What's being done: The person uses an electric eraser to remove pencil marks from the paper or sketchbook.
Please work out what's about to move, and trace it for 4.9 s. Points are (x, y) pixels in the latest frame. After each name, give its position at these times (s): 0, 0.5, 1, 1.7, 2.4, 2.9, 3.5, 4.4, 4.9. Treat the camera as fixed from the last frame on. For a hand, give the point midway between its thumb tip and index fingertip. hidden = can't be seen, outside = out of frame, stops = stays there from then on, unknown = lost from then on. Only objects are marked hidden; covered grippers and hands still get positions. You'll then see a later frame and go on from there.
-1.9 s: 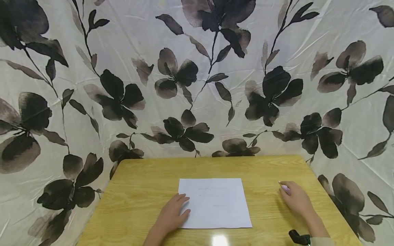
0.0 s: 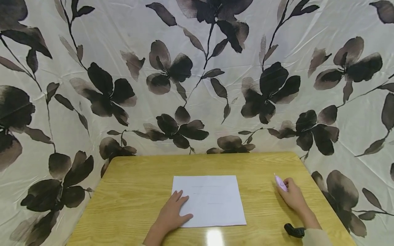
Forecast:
lilac electric eraser: (284, 187) (272, 187) (259, 190) (249, 190) (240, 189) (236, 190) (238, 182) (235, 180) (234, 181)
right hand: (273, 184) (260, 183) (249, 186) (241, 188) (230, 187) (225, 189) (227, 183) (226, 180) (225, 180)

